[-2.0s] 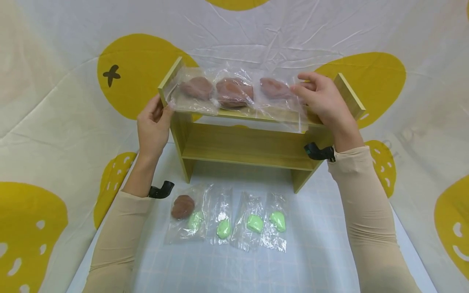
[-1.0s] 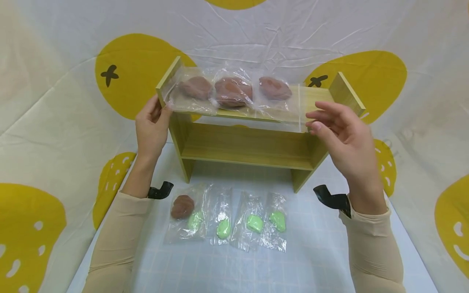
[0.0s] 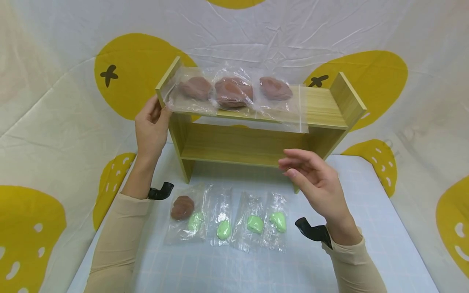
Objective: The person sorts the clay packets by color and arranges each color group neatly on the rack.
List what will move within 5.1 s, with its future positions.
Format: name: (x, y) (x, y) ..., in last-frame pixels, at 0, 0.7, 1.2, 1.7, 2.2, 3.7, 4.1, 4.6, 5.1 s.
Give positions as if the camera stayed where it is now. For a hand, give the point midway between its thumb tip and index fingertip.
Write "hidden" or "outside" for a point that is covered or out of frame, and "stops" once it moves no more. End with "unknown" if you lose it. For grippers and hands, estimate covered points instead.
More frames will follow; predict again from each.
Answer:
brown clay packet: (183, 209) (183, 209) (183, 209) (183, 209) (183, 209) (185, 202) (188, 200) (206, 198) (222, 195)
right hand: (288, 164) (242, 162) (218, 172) (201, 183) (199, 184) (190, 189) (202, 181) (219, 187) (232, 190)

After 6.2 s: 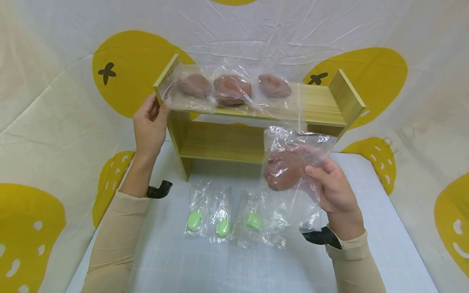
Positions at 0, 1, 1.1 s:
brown clay packet: (287, 173) (311, 65) (308, 62)
right hand: (302, 157) (332, 59) (326, 60)

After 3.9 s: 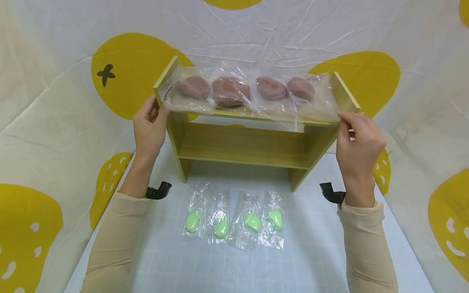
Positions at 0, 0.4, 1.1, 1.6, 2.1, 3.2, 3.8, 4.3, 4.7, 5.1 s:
right hand: (346, 111) (347, 114) (326, 140) (296, 154) (274, 163) (243, 178) (245, 186) (248, 187) (261, 183) (272, 184)

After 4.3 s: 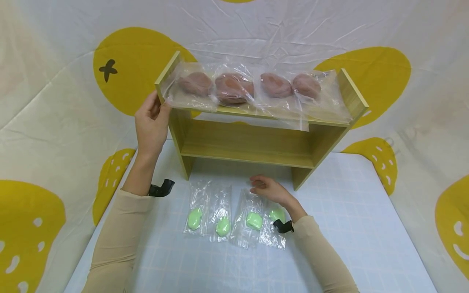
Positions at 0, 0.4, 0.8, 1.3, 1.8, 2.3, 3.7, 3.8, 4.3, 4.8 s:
right hand: (250, 186) (264, 182) (275, 183) (284, 189) (290, 194) (282, 198) (282, 206) (282, 206) (283, 202) (278, 213)

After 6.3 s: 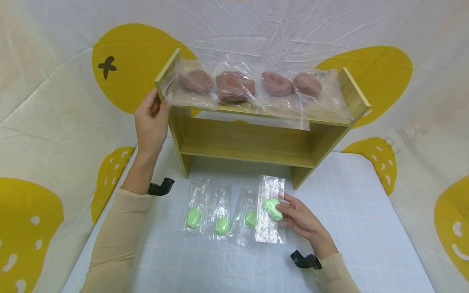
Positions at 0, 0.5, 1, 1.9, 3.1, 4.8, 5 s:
green clay packet: (273, 209) (266, 200) (253, 176) (214, 134) (199, 130) stops
right hand: (275, 203) (269, 195) (257, 170) (217, 129) (203, 123) (236, 146) (240, 152)

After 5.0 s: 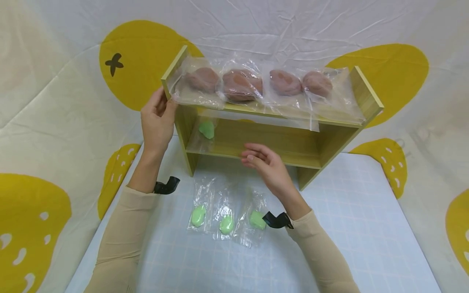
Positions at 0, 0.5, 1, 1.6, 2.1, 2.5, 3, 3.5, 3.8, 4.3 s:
right hand: (246, 152) (259, 167) (262, 182) (263, 189) (260, 198) (260, 201) (261, 201) (264, 199) (262, 198) (259, 207)

